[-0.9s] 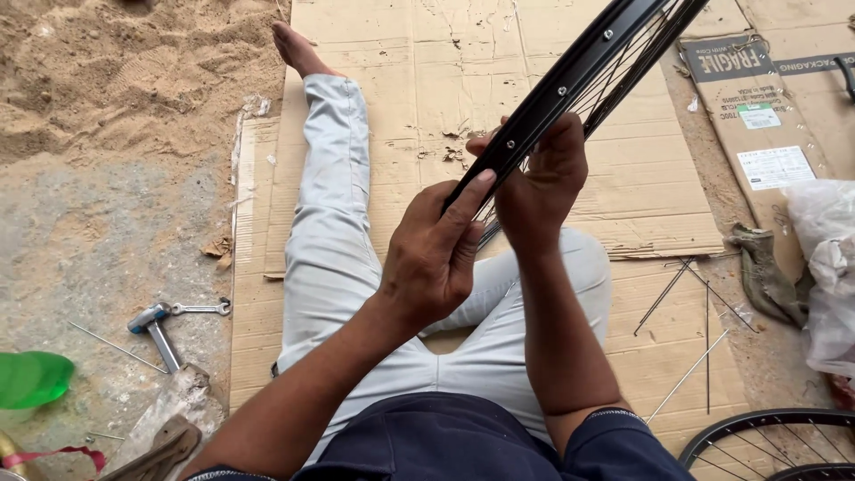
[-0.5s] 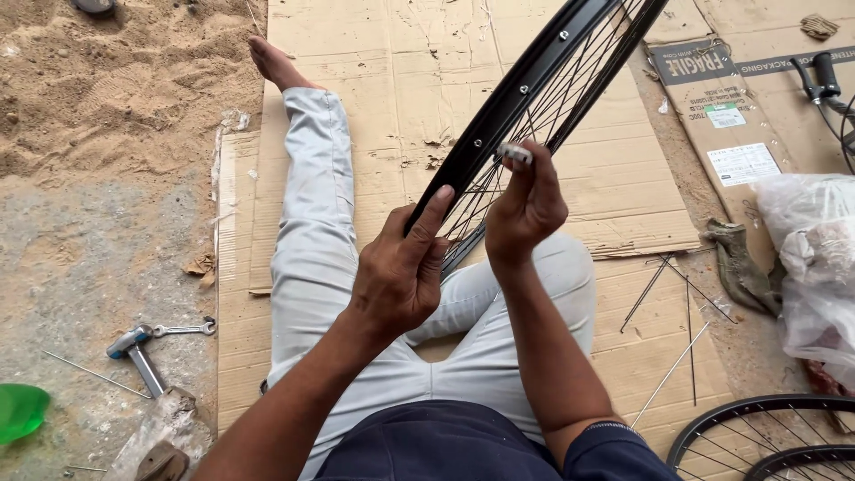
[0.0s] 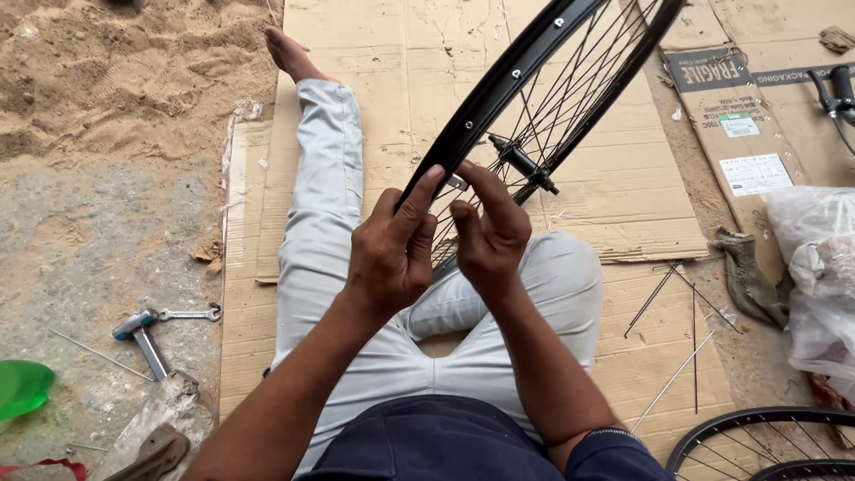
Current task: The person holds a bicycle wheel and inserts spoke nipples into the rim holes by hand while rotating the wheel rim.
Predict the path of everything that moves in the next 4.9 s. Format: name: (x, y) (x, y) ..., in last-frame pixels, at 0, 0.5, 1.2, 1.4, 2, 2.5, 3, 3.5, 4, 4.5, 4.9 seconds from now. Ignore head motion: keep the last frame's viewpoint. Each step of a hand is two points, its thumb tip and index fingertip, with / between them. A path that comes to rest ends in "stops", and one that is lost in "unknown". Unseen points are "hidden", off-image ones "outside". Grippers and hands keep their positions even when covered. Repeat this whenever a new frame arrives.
black spoked bicycle wheel: (534, 134) (541, 133) (538, 124) (543, 127) (515, 112) (496, 121) (495, 132) (488, 129) (493, 129) (522, 133) (517, 138)
small silver spoke wrench: (456, 182) hidden hidden hidden hidden hidden (494, 182) hidden hidden hidden (482, 222)
left hand: (430, 211)/(431, 163) (469, 233)/(429, 155) (467, 236)/(432, 167) (467, 237)/(432, 172) (462, 218)/(427, 153) (465, 220)/(428, 155) (482, 234)/(440, 166) (480, 231)/(430, 168) (479, 225)/(449, 167) (477, 200)/(451, 147) (460, 147)/(439, 102)
right hand: (461, 188)/(465, 158) (470, 162)/(489, 150) (475, 230)/(460, 202) (466, 190)/(477, 174) (492, 171)/(516, 164) (455, 196)/(466, 175) (515, 231)/(484, 207) (517, 187)/(512, 176) (527, 215)/(518, 202) (445, 241)/(451, 240) (473, 218)/(483, 217)

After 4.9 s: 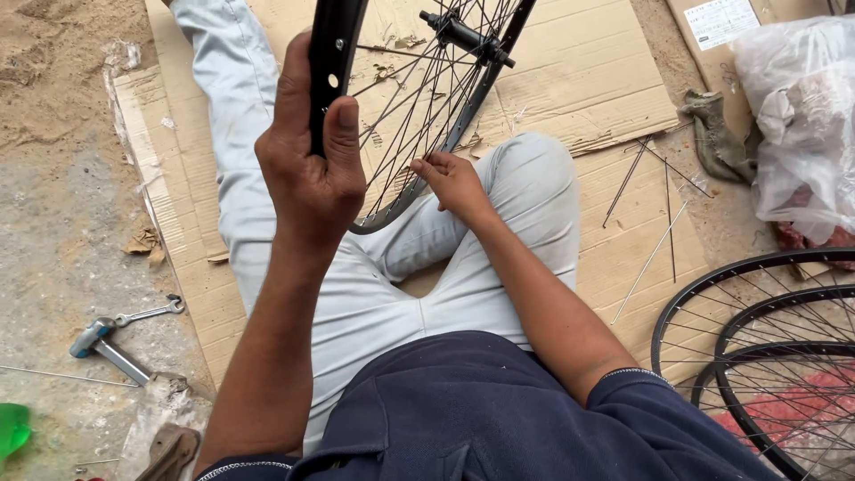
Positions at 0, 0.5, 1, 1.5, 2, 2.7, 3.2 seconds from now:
black spoked bicycle wheel: (430, 60) (442, 43) (426, 48) (441, 50) (409, 40) (424, 38) (443, 39)
small silver spoke wrench: (422, 163) (430, 149) (414, 168) (408, 170) (398, 178) hidden hidden
left hand: (349, 99)/(306, 42) (372, 89)/(298, 12) (330, 73)/(304, 2) (356, 102)/outside (312, 82)/outside (345, 133)/(326, 42) (373, 136)/(356, 47)
right hand: (410, 161)/(423, 156) (415, 152)/(418, 156) (399, 165)/(411, 165) (395, 167)/(401, 163) (379, 181)/(397, 179) (389, 180)/(409, 162) (375, 196)/(381, 208)

